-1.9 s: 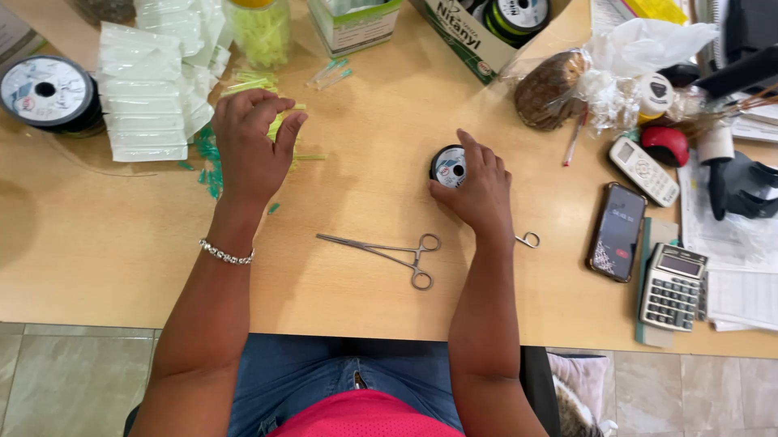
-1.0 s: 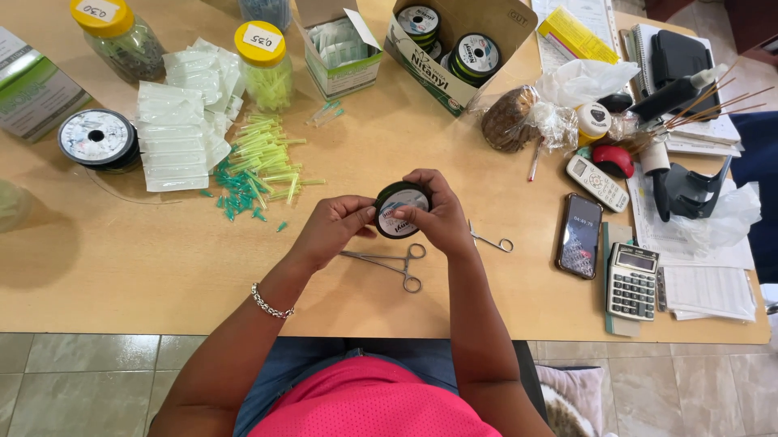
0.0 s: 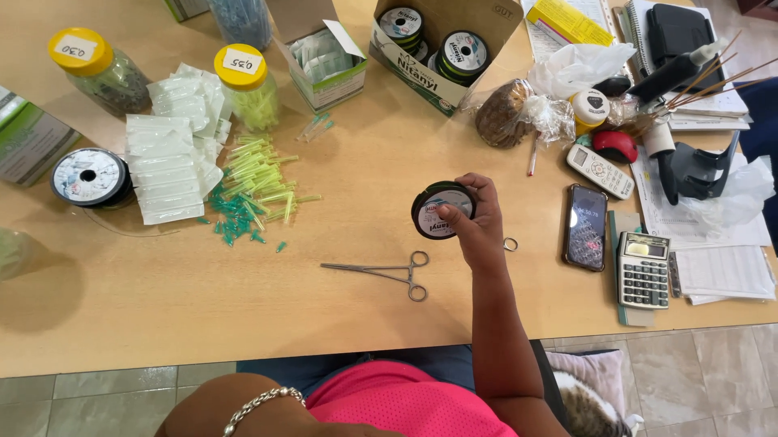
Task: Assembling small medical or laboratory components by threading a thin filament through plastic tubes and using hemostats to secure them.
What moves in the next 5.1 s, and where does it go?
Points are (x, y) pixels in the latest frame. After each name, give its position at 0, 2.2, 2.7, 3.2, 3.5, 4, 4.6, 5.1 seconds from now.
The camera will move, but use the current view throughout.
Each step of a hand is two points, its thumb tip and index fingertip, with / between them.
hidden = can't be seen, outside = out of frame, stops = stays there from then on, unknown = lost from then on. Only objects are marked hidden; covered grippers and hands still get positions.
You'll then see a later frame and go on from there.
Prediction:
small black filament spool: (444, 210) (436, 274) (445, 268) (446, 252) (438, 256) (440, 212) (432, 204) (432, 204)
small steel scissors: (508, 244) (508, 244) (508, 244) (508, 244) (508, 244) (508, 244) (508, 244) (489, 248)
thin translucent filament: hidden (395, 248) (400, 242) (407, 223) (411, 212) (417, 197) (410, 192) (411, 192)
right hand: (440, 207)/(463, 182) (424, 246)/(414, 247) (424, 244)/(422, 244) (433, 231)/(428, 228) (426, 233)/(423, 230) (427, 188)/(430, 190) (487, 256)/(495, 220) (500, 272)/(502, 254)

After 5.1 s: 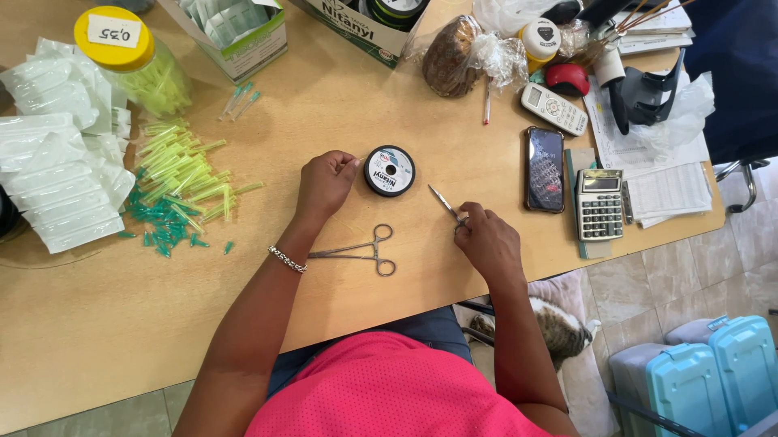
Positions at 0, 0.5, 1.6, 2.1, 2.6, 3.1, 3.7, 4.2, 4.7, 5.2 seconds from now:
small steel scissors: (451, 210) (416, 202) (444, 186) (422, 194) stops
needle with green hub: (253, 98) (253, 98) (253, 98) (253, 98) (268, 110) (284, 122) (349, 206) (375, 199) (346, 208) (288, 191)
clear plastic needle cap: (242, 110) (242, 110) (242, 110) (242, 110) hidden hidden (337, 211) (327, 219) (317, 228) (306, 237)
thin translucent filament: (361, 160) (357, 159) (344, 179) (347, 212) (391, 196) (400, 194) hidden hidden hidden (346, 216)
left hand: (353, 164)/(357, 166) (351, 162)/(355, 165) (338, 179)/(342, 181) (350, 211)/(354, 214) (259, 114)/(255, 107) (283, 131)/(278, 119) (345, 216)/(340, 187) (305, 202)/(304, 204) (348, 215)/(349, 191) (302, 197)/(295, 177)
right hand: (465, 230)/(465, 211) (412, 218)/(412, 217) (453, 208)/(460, 203) (347, 213)/(349, 204) (393, 201)/(394, 194) (401, 193)/(405, 186) (359, 203)/(357, 199) (386, 193)/(382, 190) (356, 206)/(358, 194) (346, 219)/(350, 207)

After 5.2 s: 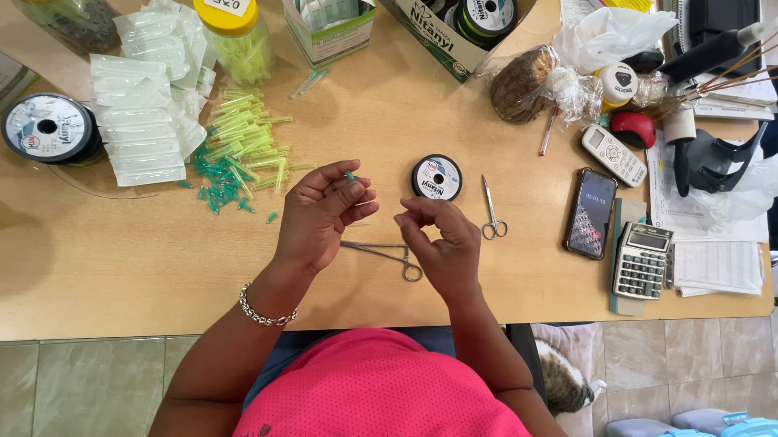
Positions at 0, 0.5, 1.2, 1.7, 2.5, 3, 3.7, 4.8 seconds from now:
needle with green hub: (350, 177) (351, 182) (350, 186) (351, 189) (357, 192) (343, 184) (344, 186) (371, 220)
thin translucent filament: (400, 212) (390, 217) (390, 215) (390, 217) (381, 220) (386, 230) (387, 233) (374, 265)
left hand: (360, 185)/(357, 165) (361, 189)/(358, 167) (360, 192)/(361, 169) (361, 196)/(362, 172) (365, 201)/(359, 169) (351, 191)/(340, 160) (352, 196)/(336, 161) (370, 227)/(374, 212)
right hand: (398, 216)/(406, 205) (395, 218)/(397, 218) (401, 216)/(397, 218) (399, 218)/(397, 222) (387, 220)/(408, 209) (388, 233)/(400, 227) (389, 237)/(405, 215) (554, 154)/(555, 157)

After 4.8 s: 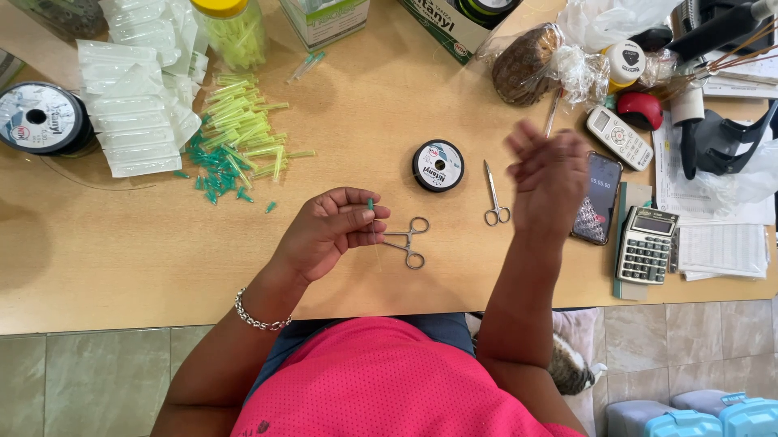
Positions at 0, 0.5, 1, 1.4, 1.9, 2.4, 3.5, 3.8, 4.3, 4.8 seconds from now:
long steel hemostat: (390, 240) (390, 240) (390, 240) (390, 240) (390, 240) (390, 240) (390, 240) (390, 240) (373, 237) (381, 247)
needle with green hub: (371, 206) (374, 201) (372, 203) (377, 207) (377, 208) (373, 205) (377, 207) (373, 201) (291, 147) (301, 155)
thin translucent filament: (376, 252) (374, 241) (372, 248) (382, 184) (386, 175) (373, 238) (379, 190) (379, 189) (366, 188) (352, 186)
left hand: (370, 214)/(375, 199) (375, 209)/(382, 193) (372, 211)/(379, 195) (378, 216)/(384, 200) (378, 217)/(384, 202) (373, 213)/(379, 198) (378, 215)/(385, 198) (374, 208)/(381, 192) (298, 156)/(291, 137) (308, 163)/(300, 150)
right hand: (559, 136)/(560, 139) (379, 199)/(377, 184) (457, 135)/(456, 121) (388, 178)/(388, 176) (393, 171)/(396, 168) (406, 166)/(434, 142) (384, 179)/(385, 185) (385, 175)/(382, 170) (419, 264)/(410, 234) (425, 268)/(421, 249)

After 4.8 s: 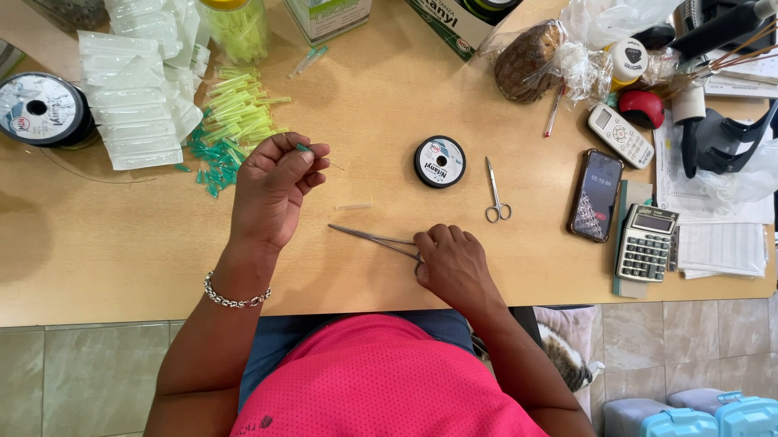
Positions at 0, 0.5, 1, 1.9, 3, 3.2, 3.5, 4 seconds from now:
long steel hemostat: (384, 242) (404, 245) (437, 127) (433, 124) (440, 123) (443, 124) (448, 146) (457, 140)
needle with green hub: (304, 149) (314, 156) (369, 202) (371, 202) (371, 201) (369, 199) (337, 165) (346, 179)
thin translucent filament: (355, 181) (342, 179) (370, 236) (369, 235) (369, 187) (365, 181) (359, 192) (367, 194)
left hand: (311, 157)/(304, 144) (317, 162)/(310, 137) (367, 212)/(357, 160) (370, 212)/(361, 160) (370, 213)/(363, 163) (368, 210)/(360, 161) (341, 175)/(322, 139) (356, 191)/(347, 170)
right hand: (427, 264)/(422, 245) (420, 284)/(421, 260) (373, 178)/(398, 165) (367, 188)/(389, 168) (370, 180)/(391, 160) (373, 174)/(394, 158) (363, 201)/(389, 180) (372, 195)/(396, 177)

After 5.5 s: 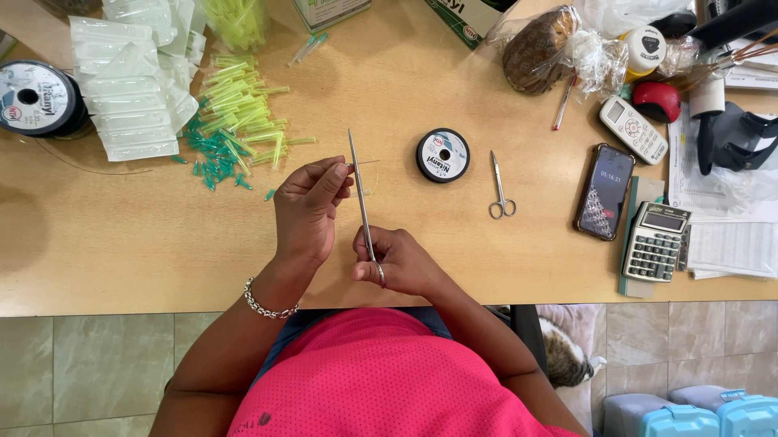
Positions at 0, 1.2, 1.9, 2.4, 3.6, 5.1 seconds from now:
long steel hemostat: (363, 210) (372, 206) (367, 201) (372, 199) (382, 249) (382, 249)
needle with green hub: (354, 164) (353, 167) (358, 162) (361, 162) (385, 192) (394, 199)
left hand: (345, 168)/(343, 162) (346, 164)/(352, 168) (352, 163)/(350, 173) (357, 164)/(354, 169) (377, 189)/(379, 200) (381, 213)/(376, 195)
right hand: (350, 274)/(365, 262) (380, 265)/(384, 269) (352, 254)/(377, 249) (352, 251)/(383, 246) (393, 208)/(398, 193) (409, 193)/(409, 195)

